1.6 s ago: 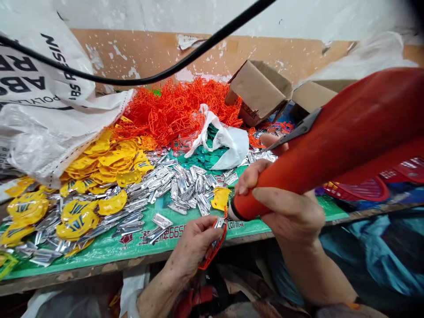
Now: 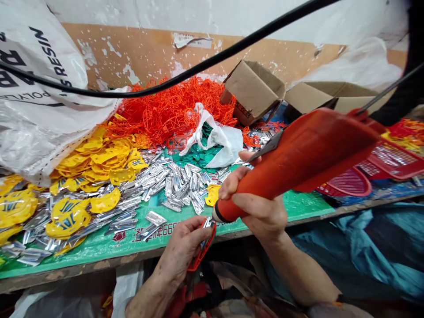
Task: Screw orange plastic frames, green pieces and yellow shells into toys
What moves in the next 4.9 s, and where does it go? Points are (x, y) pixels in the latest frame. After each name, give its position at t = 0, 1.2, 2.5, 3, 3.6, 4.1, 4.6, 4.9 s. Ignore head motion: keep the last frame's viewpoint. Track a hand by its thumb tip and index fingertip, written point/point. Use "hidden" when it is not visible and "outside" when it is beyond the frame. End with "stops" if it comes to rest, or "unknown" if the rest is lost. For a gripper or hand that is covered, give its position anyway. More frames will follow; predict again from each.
orange frame with green and silver pieces: (204, 241) (203, 224) (205, 231) (204, 232) (206, 232) (206, 235) (206, 235) (204, 232)
left hand: (217, 228)/(217, 228) (207, 219)/(203, 228) (209, 216)/(200, 226) (208, 217)/(205, 225) (210, 217)/(207, 226) (212, 219)/(208, 227) (213, 215)/(207, 226) (206, 215)/(199, 229)
right hand: (231, 195)/(238, 185) (243, 166)/(248, 165) (236, 189)/(243, 170) (219, 198)/(226, 170) (215, 204)/(218, 182) (212, 213)/(215, 201) (214, 219)/(221, 182) (231, 207)/(239, 163)

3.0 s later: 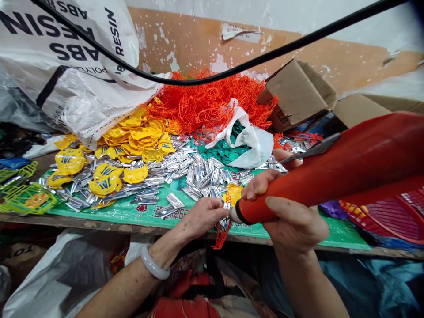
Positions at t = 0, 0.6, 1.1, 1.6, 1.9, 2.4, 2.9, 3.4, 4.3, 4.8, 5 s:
red electric screwdriver: hidden hidden hidden hidden hidden (346, 125) (369, 100) stops
orange frame with green and silver pieces: (223, 225) (224, 226) (223, 229) (223, 229) (224, 225) (215, 215) (211, 218) (212, 226) (212, 205) (212, 202) (211, 202)
yellow plastic shell: (234, 193) (234, 193) (234, 193) (234, 193) (234, 193) (234, 193) (230, 196) (214, 197) (237, 211) stops
left hand: (230, 213)/(224, 219) (232, 213)/(227, 221) (232, 216)/(226, 222) (234, 211)/(226, 221) (229, 210)/(219, 221) (211, 210)/(212, 199) (211, 207)/(214, 197) (220, 216)/(223, 195) (212, 229)/(238, 209) (217, 226)/(236, 208) (217, 226)/(235, 206)
right hand: (266, 196)/(278, 170) (257, 201)/(261, 180) (248, 210)/(252, 198) (252, 215)/(264, 181) (284, 208)/(298, 165) (282, 160)/(317, 144) (238, 191)/(236, 188) (214, 210)/(215, 201) (238, 240)/(240, 193) (235, 238)/(239, 194) (232, 236)/(237, 193)

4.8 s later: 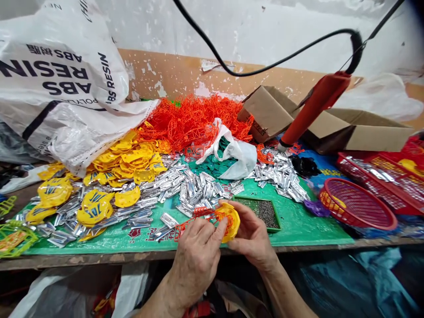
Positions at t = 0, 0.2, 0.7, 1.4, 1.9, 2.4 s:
orange frame with green and silver pieces: (205, 216) (205, 216) (203, 214) (202, 214) (203, 250) (201, 259)
yellow plastic shell: (229, 221) (227, 221) (224, 221) (225, 229) (210, 223) (210, 221)
left hand: (213, 240)/(228, 218) (213, 240)/(228, 217) (208, 237)/(225, 220) (210, 247)/(227, 226) (210, 240)/(217, 241) (195, 211)/(205, 229)
right hand: (229, 248)/(229, 205) (227, 247)/(228, 205) (220, 248)/(224, 205) (218, 257)/(228, 214) (212, 223)/(210, 203) (211, 219)/(210, 211)

